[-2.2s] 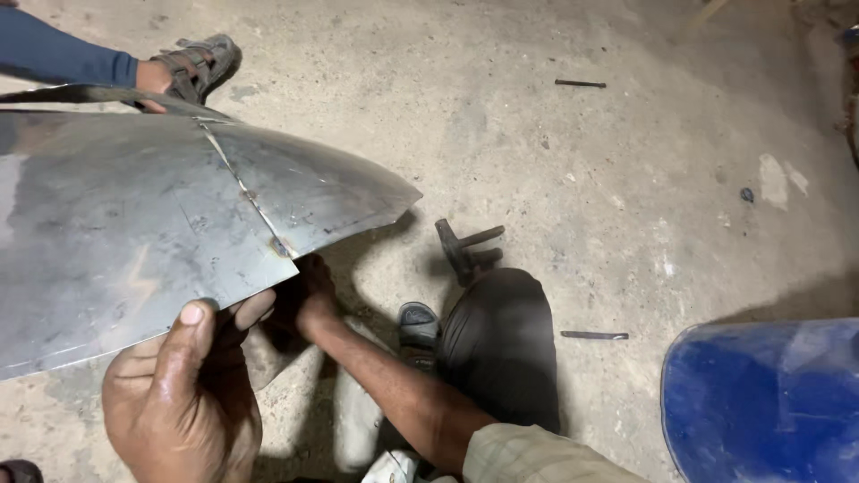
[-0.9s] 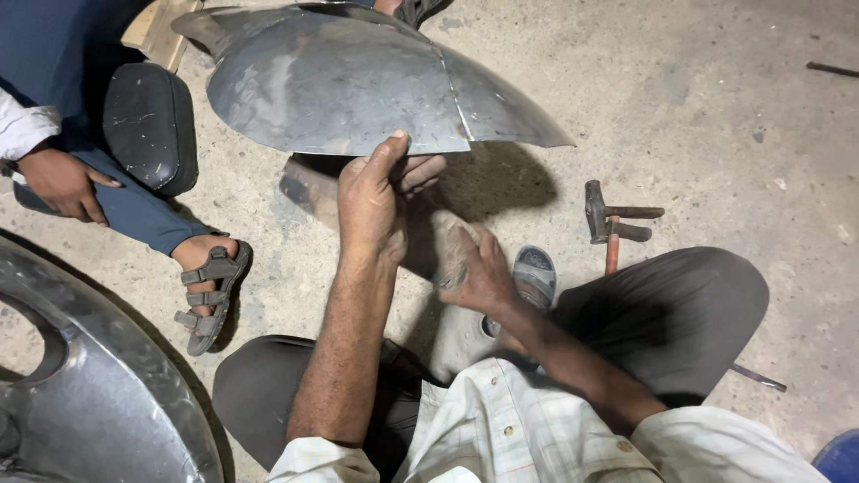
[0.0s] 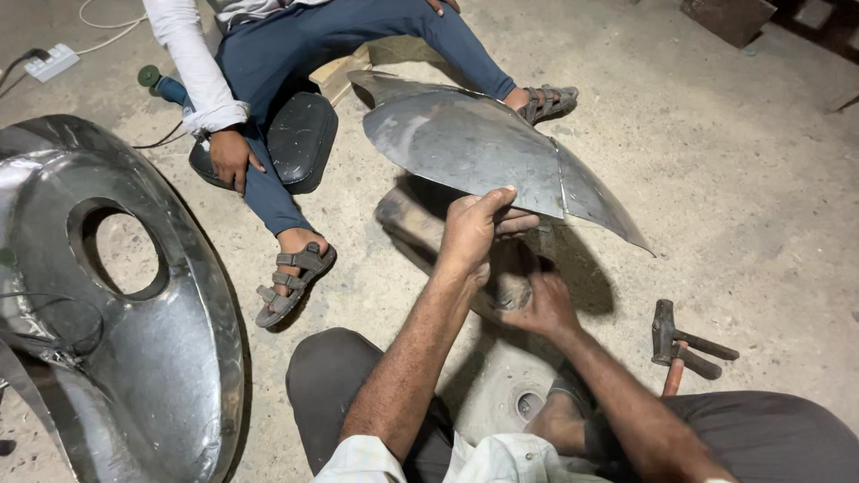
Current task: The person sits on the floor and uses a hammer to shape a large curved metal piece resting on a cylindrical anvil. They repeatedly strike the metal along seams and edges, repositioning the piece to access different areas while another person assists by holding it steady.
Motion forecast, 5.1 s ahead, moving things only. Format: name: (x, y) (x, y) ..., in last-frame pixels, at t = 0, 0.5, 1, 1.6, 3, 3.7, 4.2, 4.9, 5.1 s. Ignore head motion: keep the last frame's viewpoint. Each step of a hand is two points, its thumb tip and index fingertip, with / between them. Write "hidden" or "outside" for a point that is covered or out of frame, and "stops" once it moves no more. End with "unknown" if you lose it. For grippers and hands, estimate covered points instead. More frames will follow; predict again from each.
curved welded sheet metal panel: (483, 150) (492, 161) (496, 161) (488, 152) (476, 169) (497, 161) (436, 195) (444, 208) (440, 201)
rusty metal anvil block: (450, 248) (487, 285) (493, 287) (488, 295) (475, 300) stops
left hand: (506, 187)/(520, 196) (501, 208)/(517, 218) (496, 209)/(509, 219) (497, 180)/(514, 202) (501, 207)/(511, 225) (501, 197)/(505, 220) (384, 302)/(390, 329) (357, 238)/(361, 241) (344, 238)/(351, 242)
right hand: (497, 313)/(524, 260) (461, 335)/(533, 296) (451, 333)/(529, 300) (454, 259)/(492, 220) (592, 329)/(546, 312) (601, 283)/(588, 280) (505, 345)/(489, 340) (537, 318)/(527, 319) (541, 313)/(530, 313)

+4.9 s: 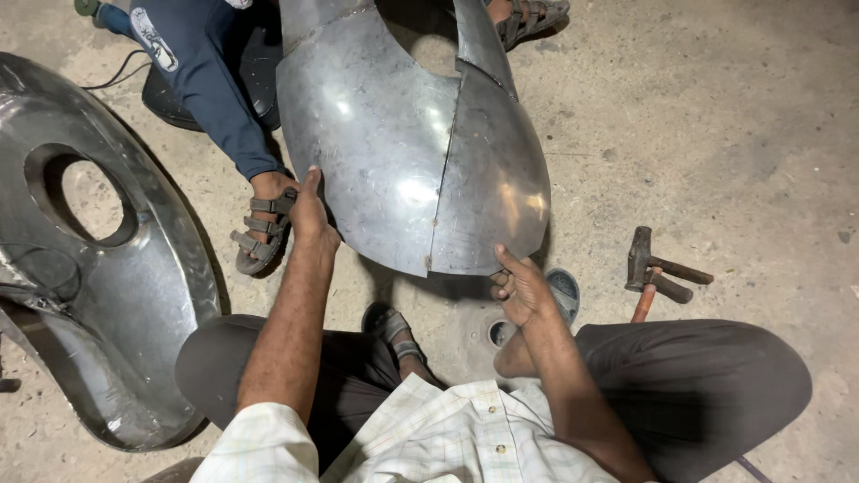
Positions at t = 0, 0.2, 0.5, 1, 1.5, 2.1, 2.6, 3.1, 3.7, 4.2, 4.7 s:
curved welded sheet metal panel: (403, 134) (398, 126) (389, 131) (412, 130) (400, 110) (383, 119) (405, 153) (383, 118) (382, 124) (373, 121) (377, 116)
orange-handled hammer: (646, 301) (646, 301) (646, 301) (646, 301) (646, 301) (646, 301) (644, 327) (669, 283) outside outside outside
left hand: (313, 170)/(322, 175) (301, 171)/(312, 176) (287, 183)/(305, 186) (332, 183)/(351, 193) (314, 173)/(331, 179) (327, 185)/(343, 198) (320, 200)/(326, 212) (337, 183)/(350, 205) (347, 179)/(356, 211) stops
right hand: (500, 246)/(493, 248) (503, 240)/(496, 241) (495, 240)/(492, 237) (525, 223)/(513, 225) (519, 207)/(512, 211) (531, 196)/(516, 214) (650, 316)/(670, 322) (664, 290)/(679, 316) (572, 67)/(557, 73) (518, 46)/(543, 38) (529, 45)/(549, 28)

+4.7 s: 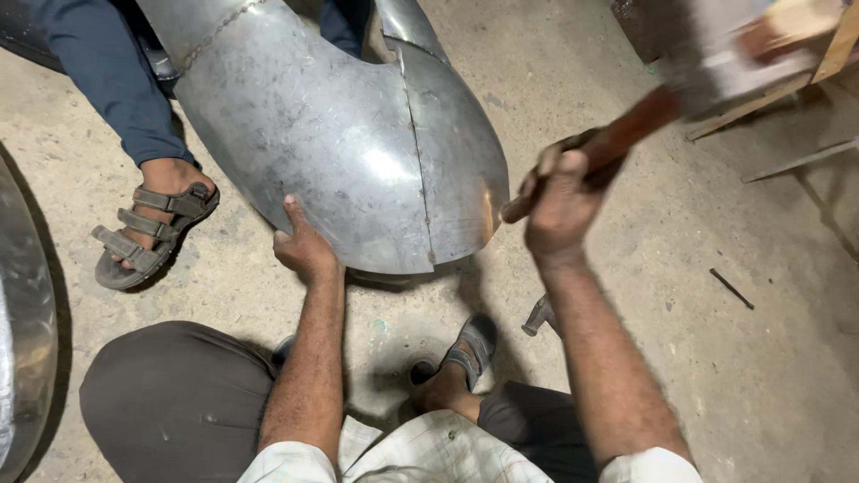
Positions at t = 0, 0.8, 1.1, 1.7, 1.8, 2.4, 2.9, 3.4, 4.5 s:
orange-handled hammer: (651, 114) (494, 136) (663, 147) (469, 168) (507, 154) (493, 192) (481, 200) (479, 191) (473, 145)
left hand: (288, 197)/(296, 226) (287, 213)/(299, 242) (283, 216)/(297, 249) (280, 214)/(293, 248) (279, 214)/(297, 239) (280, 201)/(296, 224) (281, 201)/(297, 225) (283, 203)/(300, 221) (281, 213)/(301, 246)
right hand: (570, 158)/(574, 138) (487, 182)/(495, 182) (564, 184)/(546, 190) (464, 197)/(484, 188) (475, 196)/(483, 197) (467, 231)/(478, 222) (460, 245)/(477, 238) (469, 231)/(493, 217) (461, 197)/(479, 186)

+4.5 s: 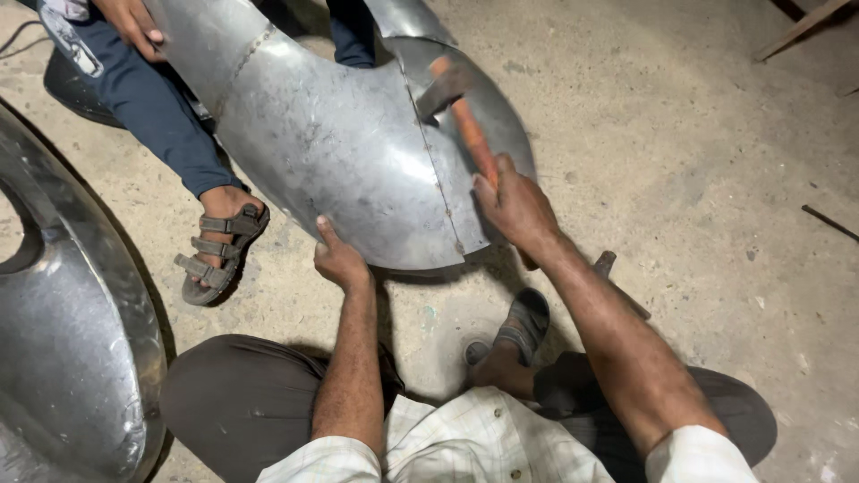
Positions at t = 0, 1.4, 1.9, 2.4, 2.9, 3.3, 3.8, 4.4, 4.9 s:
curved welded sheet metal panel: (352, 141) (356, 131) (354, 137) (362, 136) (342, 74) outside (408, 89) (427, 138) (418, 140)
orange-handled hammer: (467, 127) (594, 207) (603, 291) (610, 299) stops
left hand: (320, 221)/(342, 248) (301, 233)/(317, 236) (306, 243)/(329, 241) (321, 229)/(327, 221) (280, 164)/(280, 162) outside (592, 14)/outside (358, 245)/(346, 231) (364, 249)/(345, 226)
right hand: (478, 178)/(496, 164) (572, 248)/(581, 239) (562, 273)/(572, 247) (501, 210)/(471, 183) (523, 171)/(493, 130) (536, 119)/(550, 17) (526, 220)/(546, 178) (521, 246)/(526, 214) (515, 264)/(503, 274)

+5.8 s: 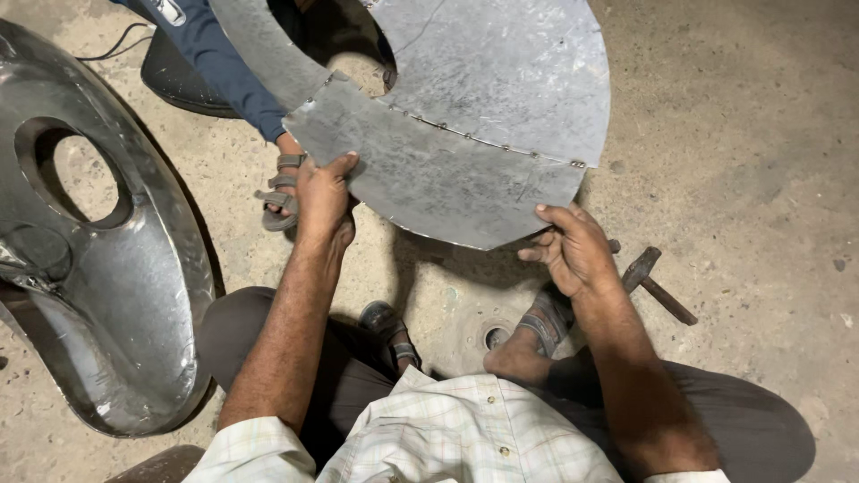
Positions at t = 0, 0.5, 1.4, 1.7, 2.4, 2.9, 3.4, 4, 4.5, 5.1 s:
curved welded sheet metal panel: (436, 101) (448, 118) (467, 100) (462, 120) (446, 101) (443, 102) (443, 108) (443, 118) (442, 121) (426, 124)
orange-handled hammer: (611, 250) (597, 267) (645, 246) (683, 150) (447, 109) (520, 36) outside (450, 20) (442, 69) (433, 85)
left hand: (350, 153)/(349, 148) (348, 185)/(341, 173) (362, 174)/(355, 163) (364, 188)/(359, 176) (359, 179)/(357, 171) (359, 177)/(353, 166) (355, 182)/(352, 173) (360, 178)/(377, 188) (353, 179)/(370, 198) (345, 175)/(357, 172)
right hand: (544, 209)/(535, 202) (572, 260)/(577, 259) (628, 276)/(625, 282) (674, 219)/(661, 227) (510, 137)/(539, 132) (555, 129)/(567, 97) (575, 99)/(603, 89) (516, 94)/(543, 77) (505, 123)/(537, 121) (504, 143)/(520, 164)

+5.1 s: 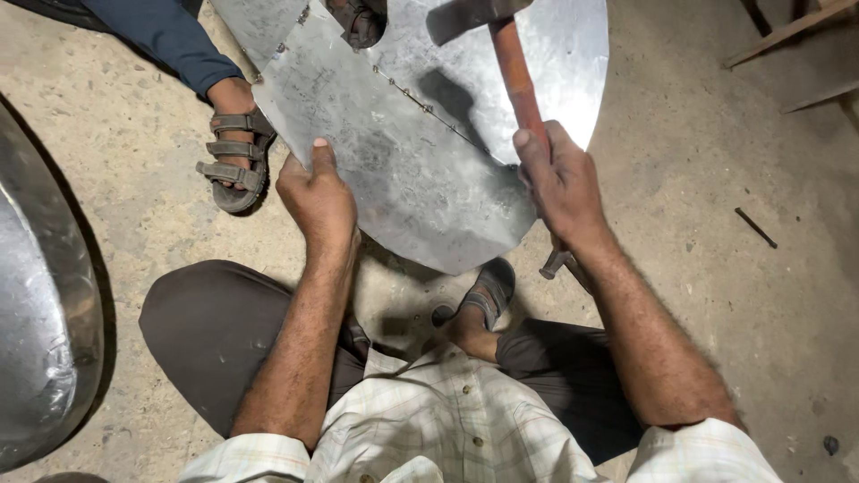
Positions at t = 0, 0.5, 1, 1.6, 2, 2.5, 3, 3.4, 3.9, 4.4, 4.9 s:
curved welded sheet metal panel: (423, 97) (374, 111) (359, 111) (362, 120) (365, 125) (362, 120) (353, 108) (405, 82) (404, 75) (407, 75) (412, 115)
orange-handled hammer: (514, 74) (559, 68) (531, 64) (525, 157) (574, 257) (574, 275) (561, 261) stops
left hand: (321, 143)/(332, 140) (241, 138)/(256, 153) (225, 138)/(243, 156) (205, 146)/(219, 158) (204, 150)/(214, 141) (200, 150)/(195, 144) (190, 152)/(189, 163) (243, 136)/(254, 132) (244, 168)/(256, 176) (268, 166)/(285, 198) (269, 173)/(250, 222)
right hand: (526, 137)/(525, 158) (537, 145)/(522, 147) (514, 133)/(509, 139) (569, 216)/(578, 183) (617, 277)/(610, 257) (601, 295)/(597, 286) (547, 50)/(539, 42) (556, 3)/outside (548, 30)/(546, 9) outside outside/(560, 30)

